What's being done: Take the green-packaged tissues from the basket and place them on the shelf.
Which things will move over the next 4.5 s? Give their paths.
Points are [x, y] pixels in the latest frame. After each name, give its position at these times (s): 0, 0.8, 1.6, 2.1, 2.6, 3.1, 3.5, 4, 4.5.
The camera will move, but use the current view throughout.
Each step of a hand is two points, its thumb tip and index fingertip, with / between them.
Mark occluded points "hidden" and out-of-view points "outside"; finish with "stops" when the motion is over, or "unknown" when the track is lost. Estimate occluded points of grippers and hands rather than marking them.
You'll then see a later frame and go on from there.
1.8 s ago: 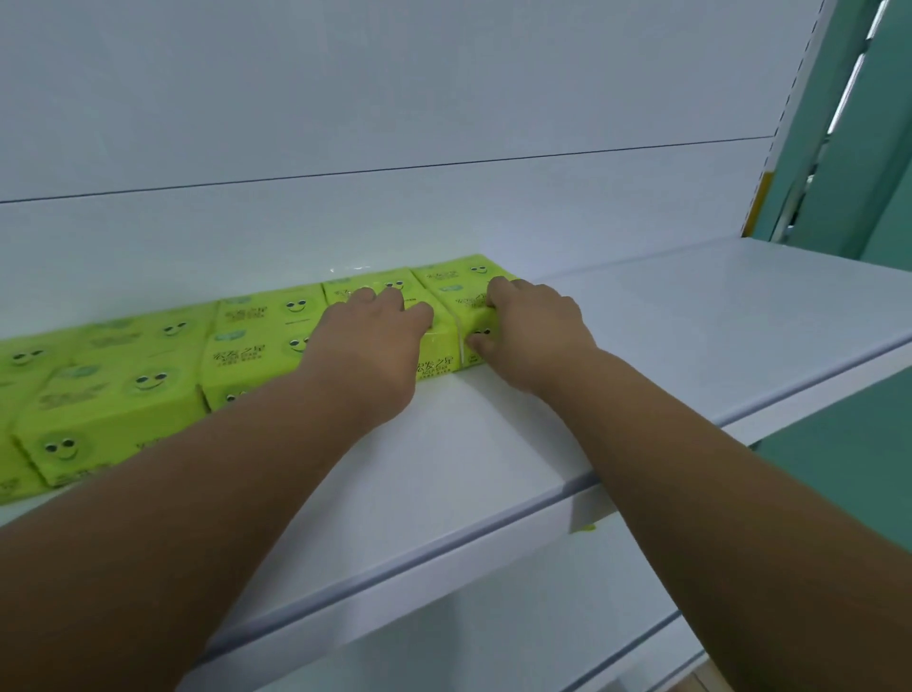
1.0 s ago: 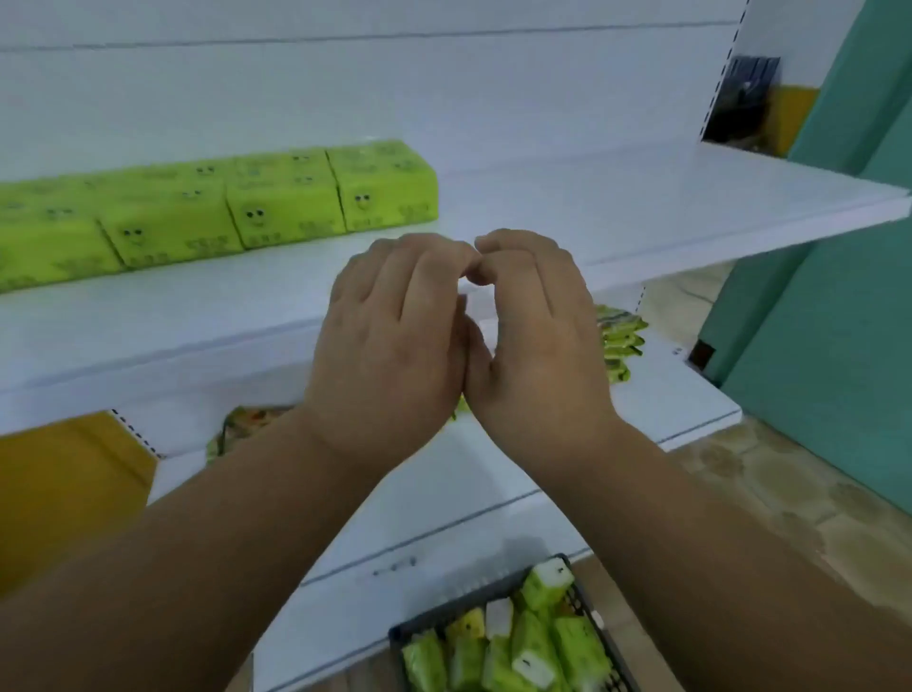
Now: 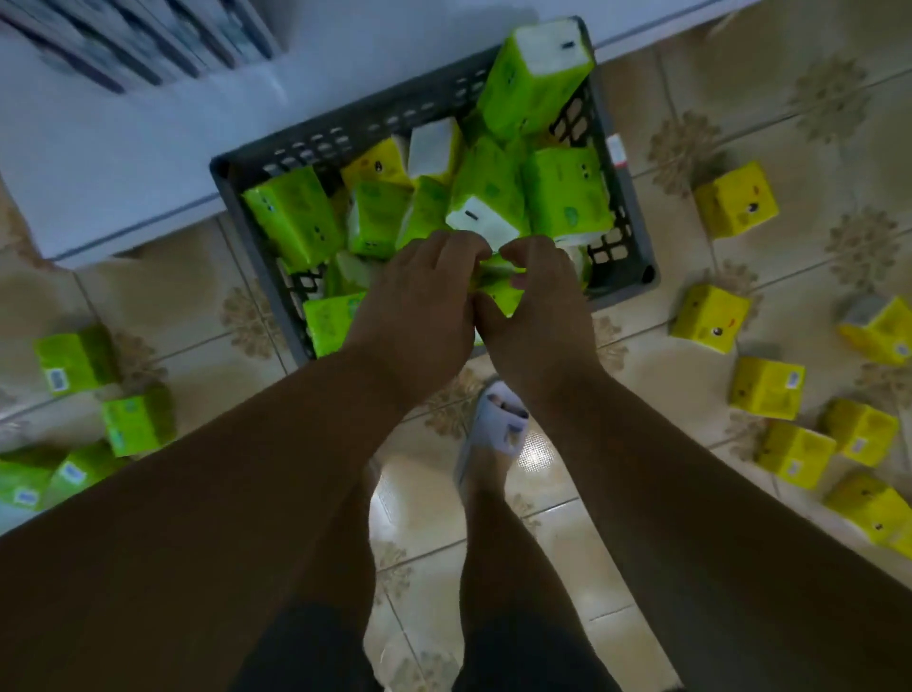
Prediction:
green tissue pack: [487, 197] [460, 181] hidden hidden hidden hidden hidden hidden hidden
left hand: [461, 305]/[473, 261] [449, 177]/[404, 189] unknown
right hand: [475, 299]/[499, 257] [464, 232]/[464, 227] unknown

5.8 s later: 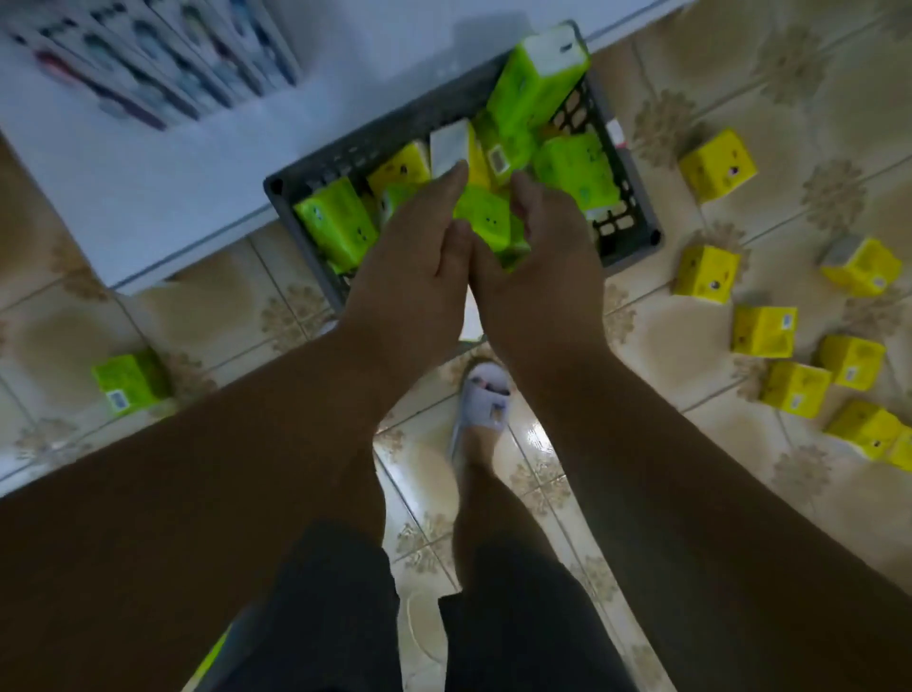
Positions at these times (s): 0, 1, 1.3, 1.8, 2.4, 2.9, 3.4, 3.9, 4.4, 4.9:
green tissue pack: hidden [391, 307] [370, 211] hidden hidden hidden hidden hidden hidden hidden
left hand: [460, 219]/[456, 167] [348, 310]/[356, 301] [313, 210]/[309, 192] unknown
right hand: [466, 229]/[514, 178] [404, 292]/[406, 299] [370, 180]/[425, 143] unknown

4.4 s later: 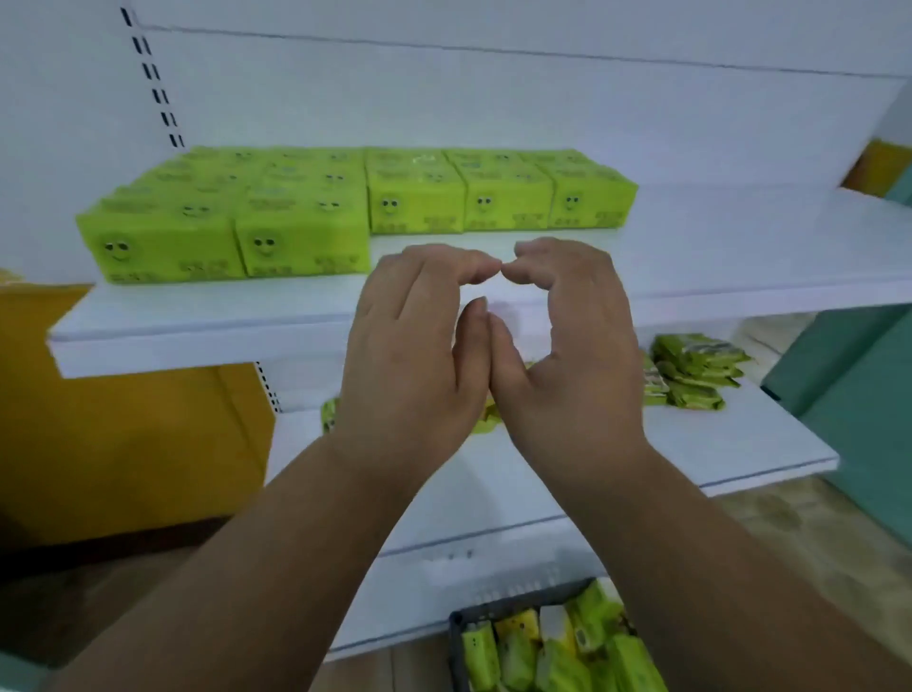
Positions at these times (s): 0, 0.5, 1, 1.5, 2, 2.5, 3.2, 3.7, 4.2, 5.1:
green tissue pack: outside outside outside outside [561, 668] [650, 639] [687, 629] [522, 533] [520, 273] [391, 205]
left hand: [460, 301]/[479, 266] [699, 560]/[715, 538] [586, 679]/[593, 670] outside [556, 651]/[543, 656] [623, 607]/[627, 615] [621, 541]/[639, 540] [376, 393]/[454, 399] [399, 210]/[450, 226] [373, 236]/[363, 191]
right hand: [506, 316]/[515, 269] [726, 574]/[735, 545] [593, 691]/[602, 676] outside outside/[573, 672] [682, 605]/[678, 623] [733, 537]/[727, 580] [510, 475]/[592, 386] [478, 293]/[548, 229] [405, 237]/[402, 212]

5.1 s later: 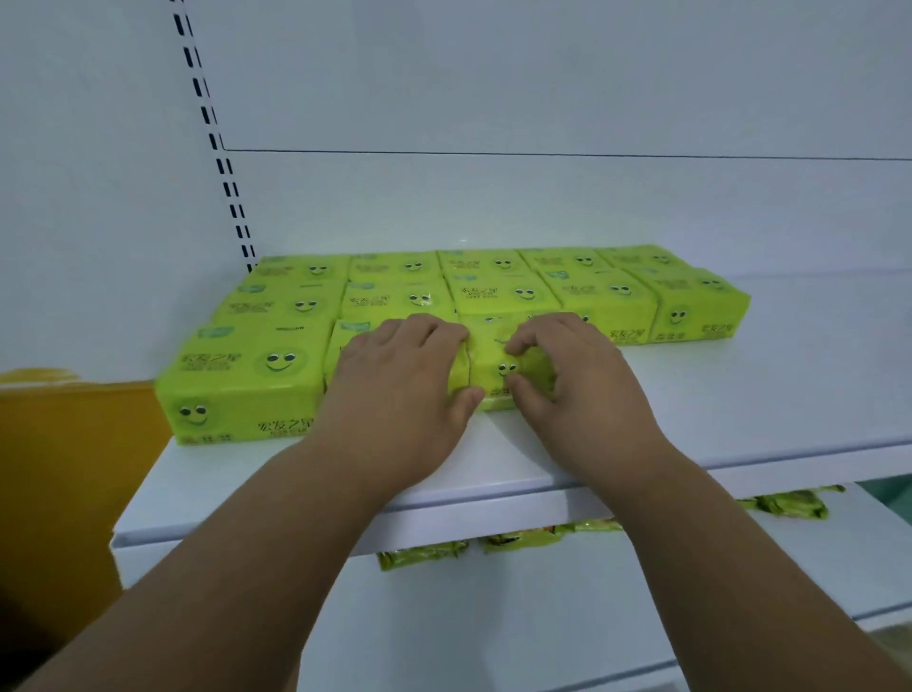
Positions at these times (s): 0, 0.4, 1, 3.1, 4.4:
green tissue pack: [506, 357] [514, 358] [483, 347] stops
left hand: [480, 387]/[463, 329] [477, 379]/[468, 330] [763, 463]/[798, 423] outside [861, 455]/[841, 451]
right hand: [511, 382]/[510, 355] [507, 375]/[519, 351] [822, 468]/[836, 444] outside outside

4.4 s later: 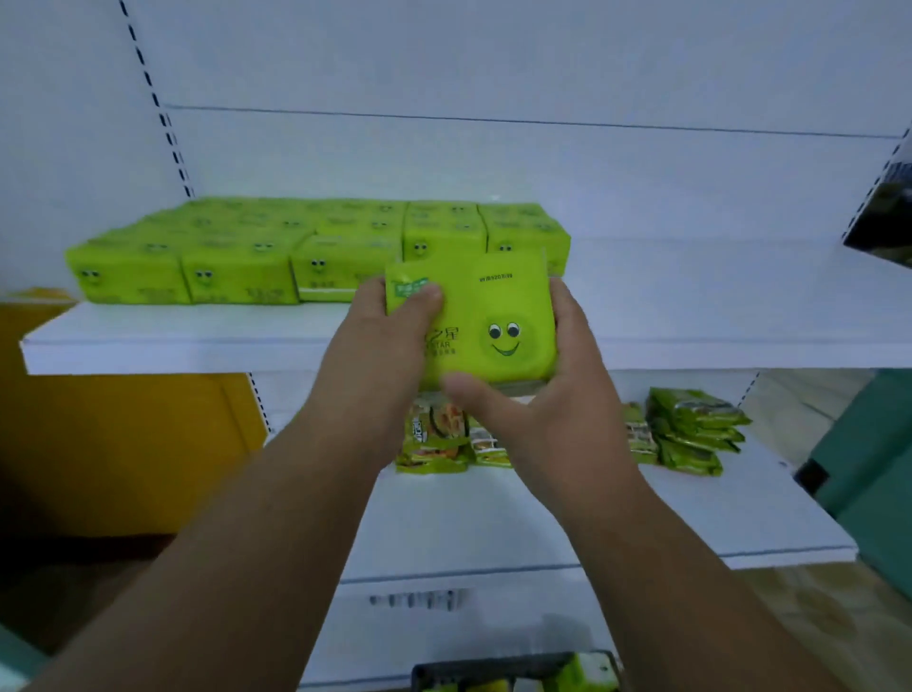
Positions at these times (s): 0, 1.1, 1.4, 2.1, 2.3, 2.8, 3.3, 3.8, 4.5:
green tissue pack: [473, 320] [437, 264] stops
green tissue pack: [587, 673] [587, 673] [587, 673] [587, 673] [587, 673] [587, 673] [587, 673] [588, 671] outside
left hand: [440, 284]/[429, 282] [389, 270]/[395, 236] [377, 252]/[396, 224] [645, 455]/[672, 429] [687, 578]/[711, 553] outside outside outside/[564, 663] outside
right hand: [445, 380]/[529, 271] [423, 283]/[447, 250] [406, 263]/[421, 231] [669, 464]/[676, 430] [707, 588]/[715, 559] outside outside outside outside

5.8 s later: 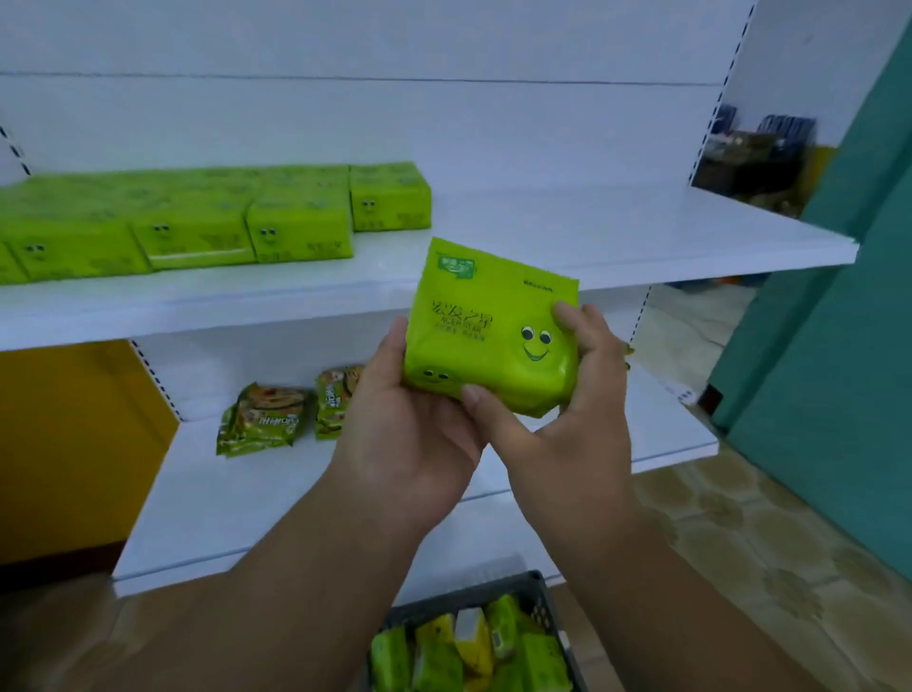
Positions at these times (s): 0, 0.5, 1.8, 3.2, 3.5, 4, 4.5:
green tissue pack: [492, 327] [405, 225] [348, 185] hidden hidden hidden hidden
green tissue pack: [543, 663] [543, 663] [543, 663] [543, 663] [543, 659] [519, 661] [490, 606]
left hand: [421, 319]/[479, 315] [346, 226]/[354, 210] [319, 216]/[332, 186] [520, 688]/[530, 670] [532, 673]/[519, 650] [505, 654]/[499, 643] [470, 594]/[471, 591]
right hand: [468, 392]/[550, 305] [404, 242]/[435, 202] [353, 220]/[353, 181] outside/[540, 682] [542, 691]/[560, 691] [528, 667]/[532, 691] [507, 592]/[520, 594]

